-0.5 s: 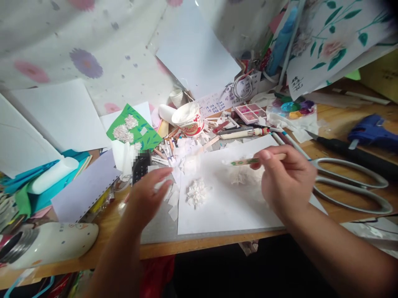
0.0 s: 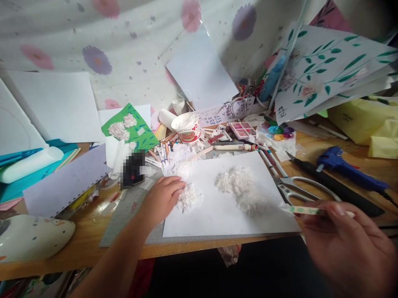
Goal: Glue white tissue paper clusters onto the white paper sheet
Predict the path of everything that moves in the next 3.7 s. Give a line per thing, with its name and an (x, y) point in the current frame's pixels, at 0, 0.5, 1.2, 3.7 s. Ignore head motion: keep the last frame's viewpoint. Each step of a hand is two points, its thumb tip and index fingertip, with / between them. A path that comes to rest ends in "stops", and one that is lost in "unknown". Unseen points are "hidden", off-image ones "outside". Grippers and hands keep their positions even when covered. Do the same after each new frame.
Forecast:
thin wooden stick with green print: (318, 212) (291, 213) (265, 230) hidden
white paper sheet with tissue clusters: (224, 195) (224, 195) (224, 195) (251, 212)
left hand: (179, 189)/(185, 184) (227, 215)/(224, 193) (237, 218)/(238, 218) (165, 180)/(171, 171)
right hand: (324, 206)/(323, 208) (302, 216)/(299, 214) (273, 237)/(268, 232) (316, 191)/(298, 181)

